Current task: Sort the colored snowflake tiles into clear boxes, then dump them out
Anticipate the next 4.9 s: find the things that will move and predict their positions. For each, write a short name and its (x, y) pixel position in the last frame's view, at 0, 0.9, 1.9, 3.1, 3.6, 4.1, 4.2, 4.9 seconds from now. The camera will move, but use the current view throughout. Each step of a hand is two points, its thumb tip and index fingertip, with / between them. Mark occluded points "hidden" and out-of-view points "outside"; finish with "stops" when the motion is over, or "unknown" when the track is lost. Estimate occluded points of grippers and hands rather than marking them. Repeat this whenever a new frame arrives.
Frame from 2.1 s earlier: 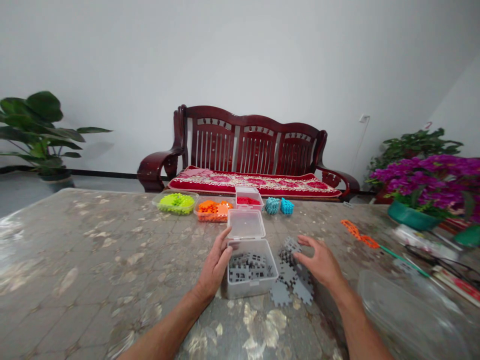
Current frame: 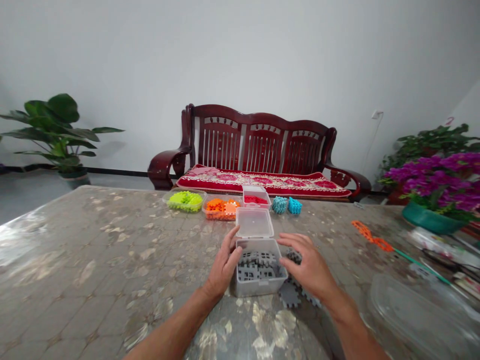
grey snowflake tile: hidden hidden hidden hidden (297, 255) (290, 245) (286, 247) hidden
right hand: (285, 257)/(277, 243) (306, 257)/(303, 241) (302, 258)/(299, 241) (294, 249)/(285, 237) (304, 263)/(300, 243) (298, 255)/(294, 233) (294, 258)/(289, 235) (305, 259)/(302, 242)

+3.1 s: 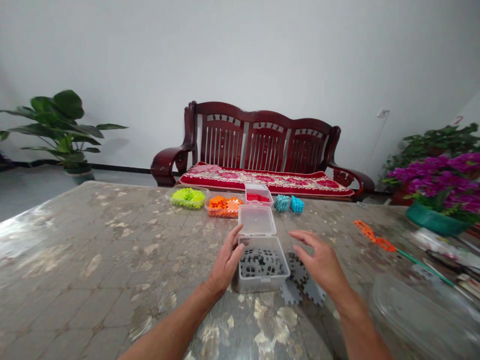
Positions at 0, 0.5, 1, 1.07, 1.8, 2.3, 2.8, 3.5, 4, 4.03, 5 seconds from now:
grey snowflake tile: hidden (298, 253) (291, 243) (287, 245) hidden hidden hidden hidden hidden hidden hidden
grey snowflake tile: hidden hidden hidden hidden (296, 253) (298, 252) (301, 253) (268, 252) hidden hidden hidden
grey snowflake tile: hidden hidden hidden hidden hidden hidden hidden hidden (294, 260) (293, 260) (253, 247)
right hand: (296, 247)/(287, 236) (305, 261)/(301, 241) (299, 253)/(295, 231) (296, 257)/(290, 234) (307, 257)/(303, 241) (303, 258)/(298, 243) (309, 258)/(308, 237) (283, 255)/(272, 228) (294, 269)/(287, 247) (292, 270)/(285, 247) (262, 252)/(256, 226)

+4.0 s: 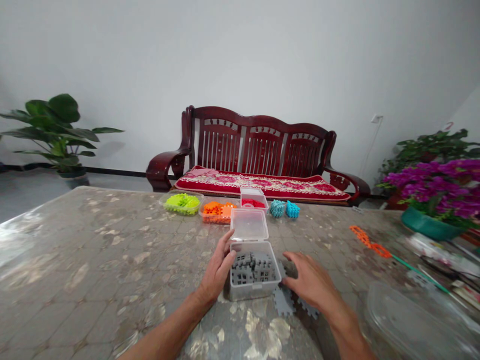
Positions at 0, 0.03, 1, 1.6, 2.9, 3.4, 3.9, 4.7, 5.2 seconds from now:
grey snowflake tile: (289, 268) (287, 268) (247, 255) hidden hidden hidden hidden hidden hidden
right hand: (288, 278)/(282, 255) (287, 279)/(280, 254) (255, 260)/(250, 233) (290, 282)/(285, 255) (290, 275)/(281, 261) (285, 280)/(280, 259) (290, 272)/(284, 246) (288, 280)/(282, 255) (289, 274)/(279, 263)

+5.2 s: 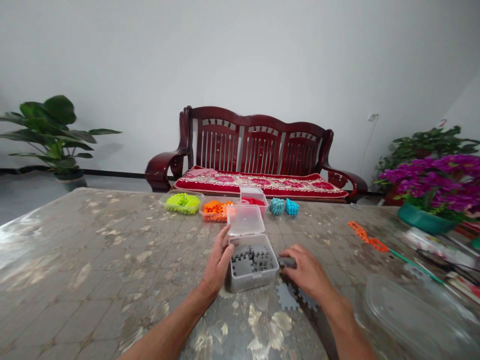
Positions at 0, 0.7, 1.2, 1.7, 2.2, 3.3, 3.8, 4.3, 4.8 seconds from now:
grey snowflake tile: hidden hidden hidden hidden (311, 273) (311, 273) (313, 276) (312, 273) (304, 263)
grey snowflake tile: (287, 262) (288, 263) (286, 251) (264, 262) (264, 262) hidden hidden hidden hidden
right hand: (290, 269)/(280, 258) (294, 270)/(289, 244) (287, 258)/(291, 230) (283, 256)/(272, 243) (300, 311)/(281, 289) (300, 251)/(288, 242) (326, 289)/(303, 268) (320, 284)/(305, 260) (311, 272)/(299, 250)

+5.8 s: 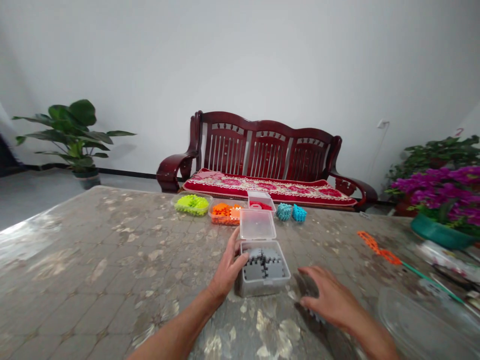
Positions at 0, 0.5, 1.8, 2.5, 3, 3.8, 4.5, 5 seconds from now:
grey snowflake tile: (315, 309) (315, 288) (258, 266) (255, 269) hidden hidden hidden hidden
left hand: (248, 252)/(241, 227) (247, 251)/(240, 228) (246, 250)/(240, 228) (247, 250)/(240, 228) (246, 249)/(243, 229) (246, 249)/(251, 240) (262, 304)/(254, 247) (243, 291)/(246, 244)
right hand: (308, 298)/(298, 271) (317, 297)/(303, 265) (263, 281)/(254, 252) (274, 258)/(268, 254) (284, 253)/(278, 244) (292, 253)/(284, 248) (287, 264)/(279, 257) (303, 252)/(304, 238)

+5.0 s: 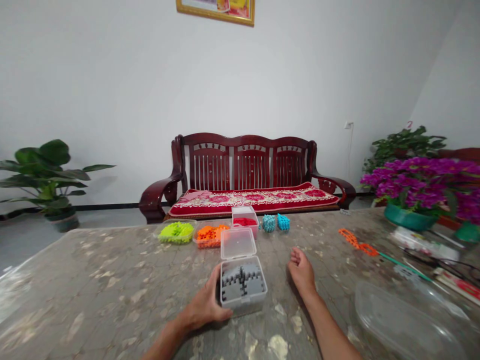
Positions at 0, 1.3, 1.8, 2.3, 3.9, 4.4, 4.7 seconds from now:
bright blue tile cube: (283, 223) (281, 220) (290, 234) (310, 264) (320, 266) stops
blue and grey tile cube: (269, 223) (269, 223) (269, 223) (269, 223) (267, 225) (270, 245) (281, 284)
right hand: (289, 261)/(290, 247) (275, 224)/(277, 220) (286, 240)/(287, 235) (313, 276)/(304, 259) (267, 234)/(263, 224) (273, 256)/(266, 245) (289, 297)/(273, 276)

